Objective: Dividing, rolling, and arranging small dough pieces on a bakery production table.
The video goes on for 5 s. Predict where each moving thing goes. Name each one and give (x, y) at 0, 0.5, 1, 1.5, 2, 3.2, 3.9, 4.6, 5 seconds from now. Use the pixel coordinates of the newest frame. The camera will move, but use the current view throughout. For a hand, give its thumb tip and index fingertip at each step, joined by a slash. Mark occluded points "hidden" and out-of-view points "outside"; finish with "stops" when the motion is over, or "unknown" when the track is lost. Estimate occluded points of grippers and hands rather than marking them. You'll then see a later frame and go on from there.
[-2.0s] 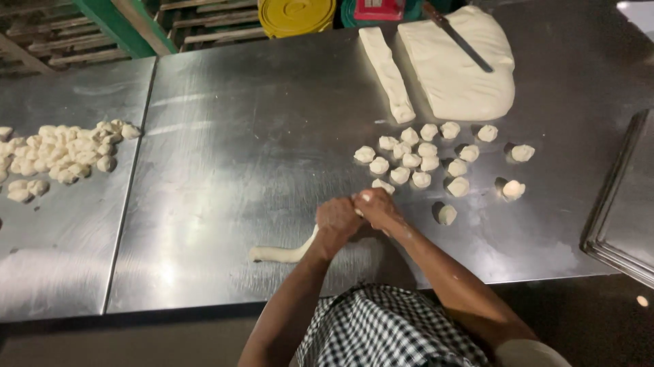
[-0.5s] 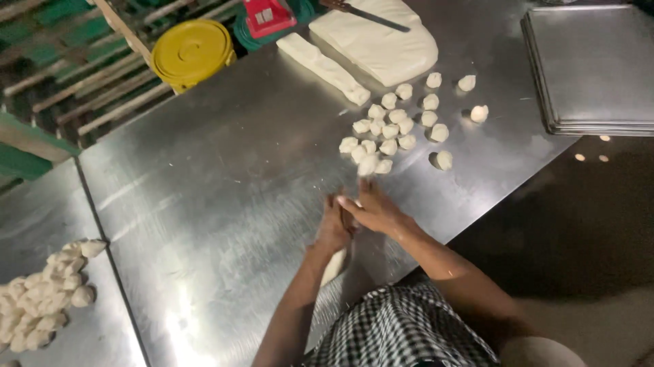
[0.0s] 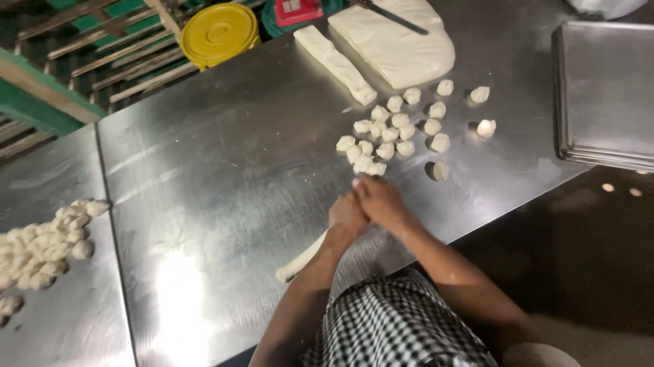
short dough rope: (309, 256) (338, 233) (319, 249) (294, 227) (326, 212) (388, 203) (403, 198) (397, 188) (320, 191)
small dough ball: hidden (347, 225) (358, 170) stops
left hand: (368, 208)/(364, 202) (381, 199)/(372, 179) (357, 215)/(349, 213) (331, 206)/(319, 208) (340, 215)/(339, 203) (398, 212)/(391, 207) (413, 203)/(389, 182) (409, 204)/(403, 207) (341, 186)/(322, 196)
right hand: (356, 183)/(361, 187) (359, 220)/(355, 218) (345, 206)/(350, 206) (330, 226)/(334, 230) (328, 208)/(328, 200) (391, 194)/(390, 192) (406, 186)/(415, 173) (396, 179)/(404, 185) (395, 214)/(378, 211)

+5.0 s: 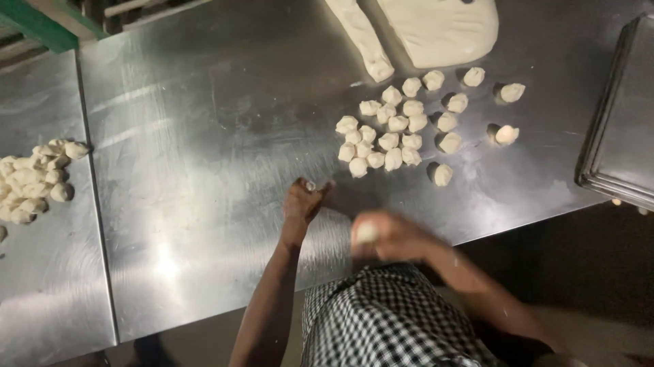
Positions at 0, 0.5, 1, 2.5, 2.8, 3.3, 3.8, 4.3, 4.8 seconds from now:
short dough rope: (310, 186) (311, 68) hidden hidden hidden hidden hidden hidden hidden
long dough strip: (360, 35) (360, 35) (353, 46) (328, 226) (304, 235) (304, 235) (328, 237) (305, 244) (329, 227)
small dough ball: (442, 174) (442, 174) (442, 174) (442, 174) (433, 151) (423, 89) hidden hidden hidden
small dough ball: (506, 135) (506, 135) (506, 135) (506, 135) (506, 135) (506, 135) (490, 113) (450, 96) (450, 96)
left hand: (332, 185)/(311, 190) (307, 93)/(303, 58) (324, 6)/outside (317, 250)/(312, 226) (363, 197)/(360, 170) (410, 111)/(395, 96) (371, 224)/(354, 182) (361, 231)/(352, 211) (416, 250)/(408, 214)
right hand: (369, 253)/(355, 240) (397, 144)/(394, 138) (362, 74)/(386, 41) (401, 209)/(404, 189) (427, 159)/(463, 135) (442, 84)/(436, 65) (487, 117)/(491, 106) (408, 221)/(392, 204) (421, 235)/(424, 206)

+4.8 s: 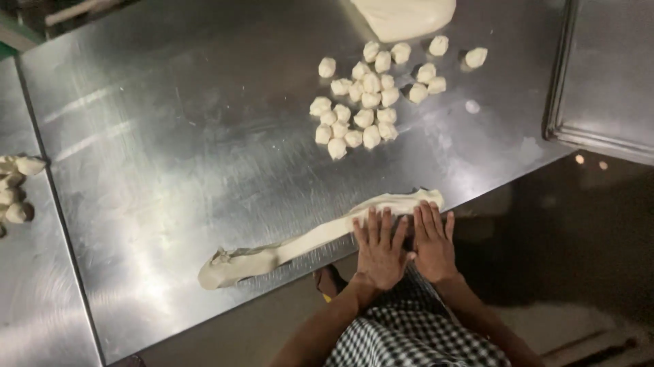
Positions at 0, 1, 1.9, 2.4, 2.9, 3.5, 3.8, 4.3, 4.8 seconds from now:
long dough strip: (322, 234) (322, 242) (366, 201) (362, 195) (367, 214) (358, 231) (355, 234) (347, 213) (344, 190)
left hand: (415, 254)/(403, 218) (389, 206)/(374, 197) (308, 249)/(320, 223) (216, 272)/(208, 244) (253, 277)/(242, 248) (228, 239)/(203, 219) (209, 235)/(179, 220) (174, 252)/(163, 232) (201, 234)/(168, 217)
right hand: (418, 237)/(418, 208) (447, 177)/(437, 172) (377, 196)/(376, 172) (298, 229)/(283, 219) (287, 271)/(278, 241) (264, 226)/(267, 196) (239, 239)/(226, 212) (238, 218)/(231, 201) (243, 225)/(236, 198)

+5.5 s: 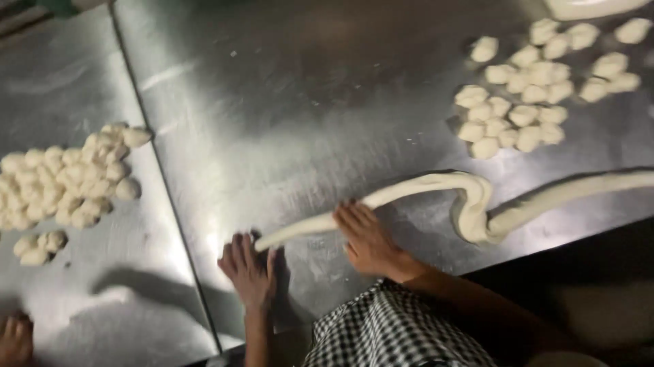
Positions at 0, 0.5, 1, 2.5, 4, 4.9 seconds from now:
long dough strip: (472, 209) (439, 218) (469, 236) (514, 259) (539, 267) (516, 260)
left hand: (274, 249)/(247, 233) (385, 208)/(381, 162) (348, 260)/(350, 228) outside outside/(652, 134) outside/(638, 119)
right hand: (344, 244)/(337, 212) (450, 231)/(442, 202) (499, 255)/(501, 227) outside outside outside

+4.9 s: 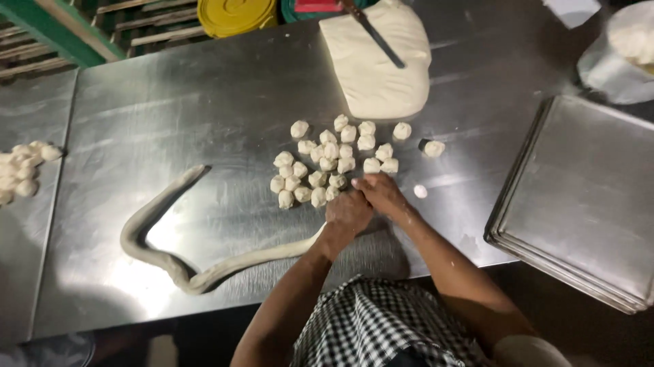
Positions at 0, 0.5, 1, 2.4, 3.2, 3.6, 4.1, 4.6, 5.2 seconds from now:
long dough strip: (204, 279) (183, 279) (179, 290) (187, 287) (137, 259) (129, 245) (130, 250) (131, 245) (121, 250)
left hand: (366, 200)/(357, 199) (345, 219)/(335, 180) (347, 225)/(341, 222) (327, 215)/(321, 205) (292, 227)/(294, 223) (263, 223)/(267, 196) (282, 225)/(282, 217) (255, 198)/(250, 199) (279, 218)/(280, 207)
right hand: (355, 182)/(368, 192) (342, 204)/(347, 203) (338, 198)/(348, 213) (301, 267)/(305, 270) (278, 200)/(287, 209) (159, 242)/(181, 237) (249, 210)/(259, 214) (187, 249)/(197, 243) (260, 194)/(265, 197)

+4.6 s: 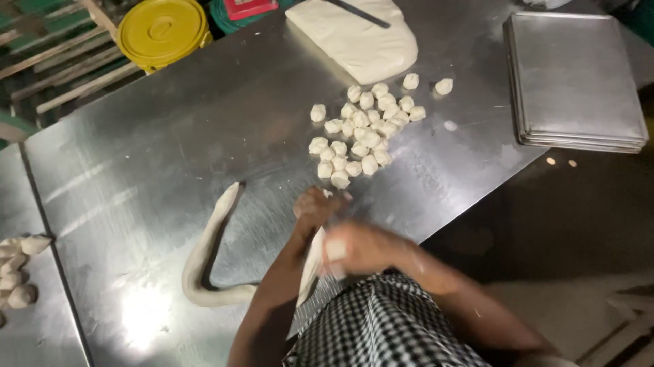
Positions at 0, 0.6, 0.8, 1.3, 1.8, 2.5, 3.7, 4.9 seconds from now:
long dough strip: (233, 296) (231, 303) (233, 303) (228, 298) (229, 302) (223, 298) (217, 302) (208, 293)
left hand: (338, 188)/(324, 195) (370, 194)/(361, 188) (357, 190)/(348, 191) (342, 224)/(335, 207) (366, 198)/(360, 197) (354, 211)/(349, 202) (360, 204)/(348, 202) (328, 194)/(319, 191)
right hand: (329, 252)/(327, 244) (358, 173)/(361, 176) (359, 193)/(363, 193) (332, 218)/(334, 214) (367, 190)/(364, 197) (344, 187)/(349, 188) (358, 183)/(353, 188) (327, 213)/(332, 215)

